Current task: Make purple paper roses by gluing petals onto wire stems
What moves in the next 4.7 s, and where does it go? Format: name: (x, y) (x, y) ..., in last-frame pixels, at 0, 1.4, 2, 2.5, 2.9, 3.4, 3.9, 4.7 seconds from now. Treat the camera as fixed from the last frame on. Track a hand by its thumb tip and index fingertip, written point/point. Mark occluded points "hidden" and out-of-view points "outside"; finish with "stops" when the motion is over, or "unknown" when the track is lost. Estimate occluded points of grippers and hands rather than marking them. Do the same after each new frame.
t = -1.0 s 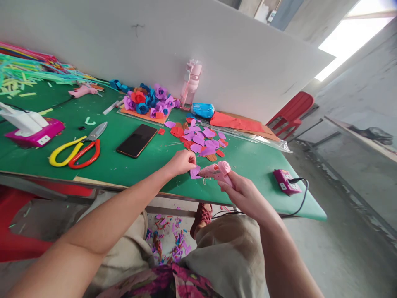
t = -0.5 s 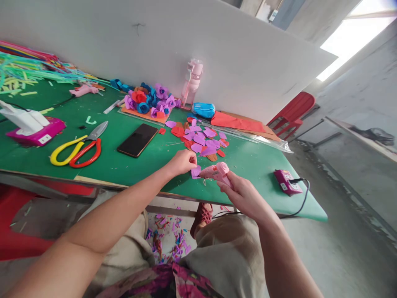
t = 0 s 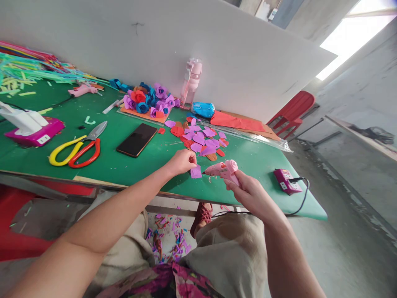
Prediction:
pink hot glue gun: (226, 171) (246, 171) (243, 162) (254, 170) stops
purple paper rose on wire stem: (196, 172) (202, 169) (201, 162) (204, 151) (224, 140) (228, 137) (224, 137) (222, 136)
left hand: (193, 166)/(195, 167) (202, 164)/(198, 162) (202, 156)/(197, 156) (200, 148)/(196, 149) (204, 144)/(199, 148) (208, 147)/(204, 149) (212, 151)/(208, 150) (216, 155)/(212, 153)
right hand: (226, 180)/(226, 184) (250, 176)/(246, 184) (245, 155)/(241, 160) (207, 151)/(205, 157) (229, 140)/(222, 144) (236, 138)/(226, 142) (231, 139)/(219, 141) (232, 140)/(220, 145)

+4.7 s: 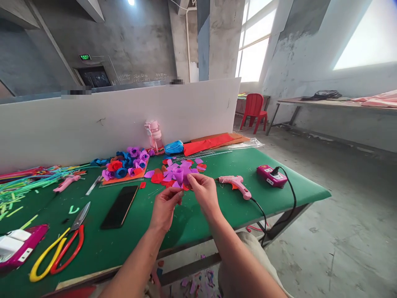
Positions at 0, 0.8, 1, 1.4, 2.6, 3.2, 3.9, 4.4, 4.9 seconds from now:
purple paper rose on wire stem: (182, 175) (180, 176) (179, 177) (180, 177) (179, 177) (177, 177) (176, 178) (174, 177) (177, 174)
left hand: (184, 193)/(182, 192) (184, 192)/(183, 192) (184, 192)/(183, 191) (183, 192)/(183, 192) (182, 192)/(181, 194) (182, 192)/(181, 195) (182, 191)/(181, 195) (183, 192)/(181, 195) (166, 184)/(168, 183)
right hand: (189, 175)/(184, 183) (187, 176)/(180, 181) (186, 177)/(180, 182) (186, 177)/(181, 185) (183, 178)/(179, 183) (182, 180)/(179, 187) (180, 182)/(176, 183) (176, 188)/(175, 184) (176, 187)/(177, 184)

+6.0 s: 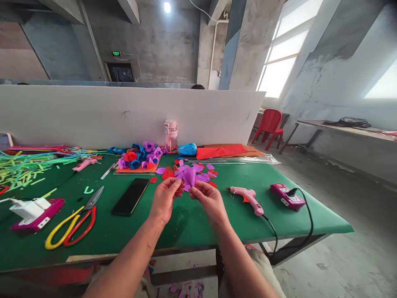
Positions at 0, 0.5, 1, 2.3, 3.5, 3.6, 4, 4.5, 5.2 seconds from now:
pink hot glue gun: (248, 196) (248, 196) (248, 196) (248, 196) (220, 179) (216, 180) (204, 182) stops
purple paper rose on wire stem: (190, 176) (188, 178) (191, 177) (180, 175) (177, 173) (175, 173) stops
right hand: (191, 188)/(192, 184) (189, 190)/(190, 185) (193, 189)/(194, 186) (211, 179)/(211, 180) (218, 186)/(218, 190) (213, 189)/(214, 189) (203, 196)/(202, 188) stops

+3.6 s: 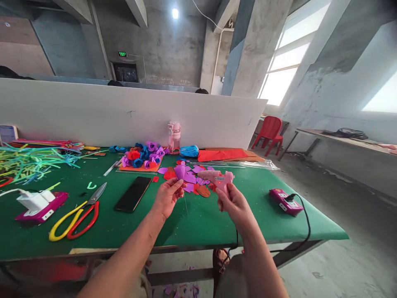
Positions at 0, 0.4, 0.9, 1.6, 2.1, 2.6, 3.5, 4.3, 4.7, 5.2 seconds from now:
pink hot glue gun: (220, 180) (207, 182) (207, 183) (207, 183) (208, 184) (208, 183) (210, 183) (202, 185) stops
right hand: (217, 189)/(216, 190) (207, 195)/(206, 188) (206, 194)/(206, 187) (208, 195)/(207, 187) (208, 194)/(207, 185) (209, 195)/(207, 186) (208, 194)/(208, 191) (202, 198)/(202, 186) (202, 198)/(201, 186) (203, 198)/(203, 190)

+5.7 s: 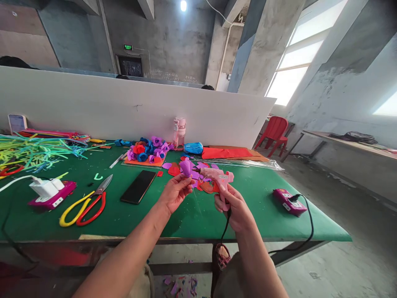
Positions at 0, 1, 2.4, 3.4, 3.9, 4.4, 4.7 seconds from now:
pink hot glue gun: (220, 178) (248, 192) (254, 195) stops
purple paper rose on wire stem: (186, 168) (192, 169) (193, 170) (209, 172) (202, 175) stops
left hand: (193, 179)/(191, 177) (198, 181)/(195, 179) (200, 181)/(193, 181) (207, 186)/(204, 186) (202, 181)/(203, 184) (202, 181)/(201, 183) (199, 177)/(201, 184)
right hand: (219, 186)/(220, 193) (251, 187)/(253, 188) (203, 187)/(199, 176) (210, 182)/(207, 185) (206, 185)/(204, 190) stops

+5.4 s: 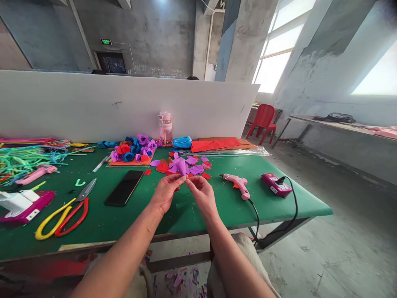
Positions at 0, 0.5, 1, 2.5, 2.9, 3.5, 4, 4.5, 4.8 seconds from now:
purple paper rose on wire stem: (181, 166) (183, 168) (184, 169) (192, 171) (179, 166) (194, 163) (191, 165) (190, 142) (174, 143)
left hand: (187, 178)/(187, 178) (190, 178)/(189, 179) (190, 180)/(188, 180) (192, 181)/(192, 182) (186, 175)/(184, 177) (177, 206)/(178, 202) (178, 210)/(179, 209) (171, 155)/(175, 162) (164, 152)/(169, 154)
right hand: (187, 179)/(188, 181) (188, 181)/(185, 174) (201, 175)/(198, 171) (187, 182)/(187, 176) (183, 189)/(184, 190) (191, 184)/(190, 185) (189, 186)/(189, 188) (184, 161)/(182, 165) (172, 160)/(171, 163)

